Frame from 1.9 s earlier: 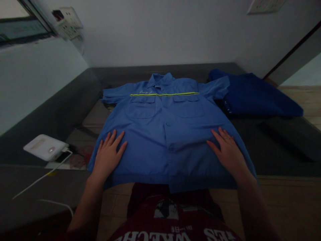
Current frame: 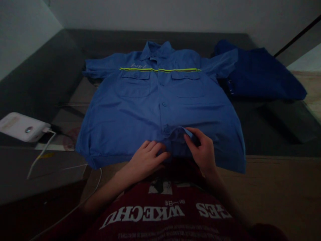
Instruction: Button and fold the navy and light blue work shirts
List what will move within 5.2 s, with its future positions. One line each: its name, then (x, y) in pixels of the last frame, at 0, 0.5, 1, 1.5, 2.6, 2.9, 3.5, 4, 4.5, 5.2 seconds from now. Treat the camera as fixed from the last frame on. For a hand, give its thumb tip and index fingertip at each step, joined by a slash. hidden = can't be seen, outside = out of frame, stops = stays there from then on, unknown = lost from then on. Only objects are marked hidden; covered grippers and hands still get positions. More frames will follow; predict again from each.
left hand: (165, 162)/(167, 156) (162, 151)/(164, 151) (166, 141)/(171, 140) (170, 143)/(171, 144) (169, 140)/(169, 144) (168, 139)/(168, 142) (162, 141)/(166, 145) (161, 142)/(163, 144) (162, 141)/(167, 144) (161, 147)/(161, 144)
right hand: (186, 136)/(182, 131) (185, 135)/(181, 134) (177, 133)/(179, 135) (178, 136)/(174, 138) (179, 140)/(170, 137) (178, 140)/(171, 138) (173, 142)/(174, 142) (169, 143)/(170, 143) (169, 144)/(172, 143) (178, 132)/(179, 138)

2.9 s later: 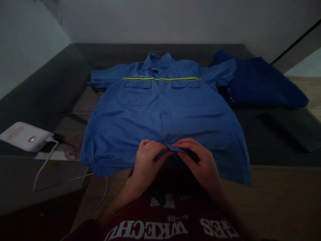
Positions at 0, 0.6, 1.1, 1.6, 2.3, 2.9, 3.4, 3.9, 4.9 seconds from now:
left hand: (170, 149)/(170, 152) (164, 151)/(168, 155) (163, 152)/(165, 155) (164, 151)/(169, 154) (163, 158)/(163, 155) (171, 149)/(164, 163) (171, 150)/(168, 162) (170, 151)/(166, 161) (171, 153)/(166, 157)
right hand: (180, 151)/(173, 149) (175, 152)/(176, 152) (171, 154)/(172, 153) (171, 155)/(174, 154) (180, 142)/(181, 149) (176, 152)/(172, 153) (177, 148)/(178, 154) (176, 146)/(179, 152) (177, 147)/(175, 150)

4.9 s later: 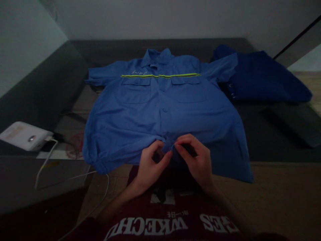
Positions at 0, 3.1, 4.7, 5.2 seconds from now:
light blue work shirt with yellow stripe: (165, 110) (163, 96) hidden hidden
left hand: (171, 151)/(166, 155) (82, 144)/(94, 128) unknown
right hand: (177, 145)/(175, 148) (245, 137)/(237, 126) unknown

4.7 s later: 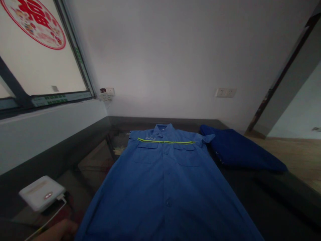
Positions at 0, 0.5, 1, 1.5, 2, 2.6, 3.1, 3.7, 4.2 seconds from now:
light blue work shirt with yellow stripe: hidden hidden (166, 174) (166, 174) (164, 165) (163, 162) (162, 159) (163, 163) (164, 166)

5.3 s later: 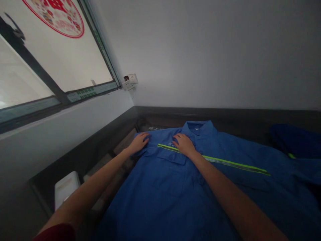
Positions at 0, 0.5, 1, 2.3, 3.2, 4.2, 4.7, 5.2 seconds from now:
light blue work shirt with yellow stripe: (195, 189) (199, 193) (197, 198) (200, 198) (200, 197) (197, 192) (197, 184) (199, 187)
right hand: (173, 142)/(173, 138) (173, 141)/(172, 137) (290, 148)/(287, 142) outside outside (254, 153)/(247, 152) (200, 126)/(197, 125) (221, 125)/(221, 122)

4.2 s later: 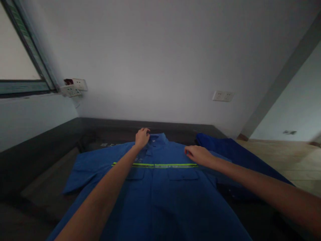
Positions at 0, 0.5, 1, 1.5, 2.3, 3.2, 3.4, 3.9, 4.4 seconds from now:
light blue work shirt with yellow stripe: (155, 204) (156, 196) (157, 199) stops
left hand: (148, 134)/(151, 132) (147, 136)/(148, 133) (148, 137)/(149, 135) (148, 136)/(149, 135) (148, 134)/(148, 136) (147, 133)/(148, 136) (148, 134)/(148, 136) (146, 137)/(145, 136) (145, 132)/(145, 135)
right hand: (188, 154)/(185, 154) (156, 138)/(154, 137) (170, 136)/(170, 134) (169, 140)/(167, 138) (168, 136)/(168, 137) (168, 137)/(167, 137) (168, 137)/(168, 136) (166, 138)/(165, 136) (166, 137)/(166, 136)

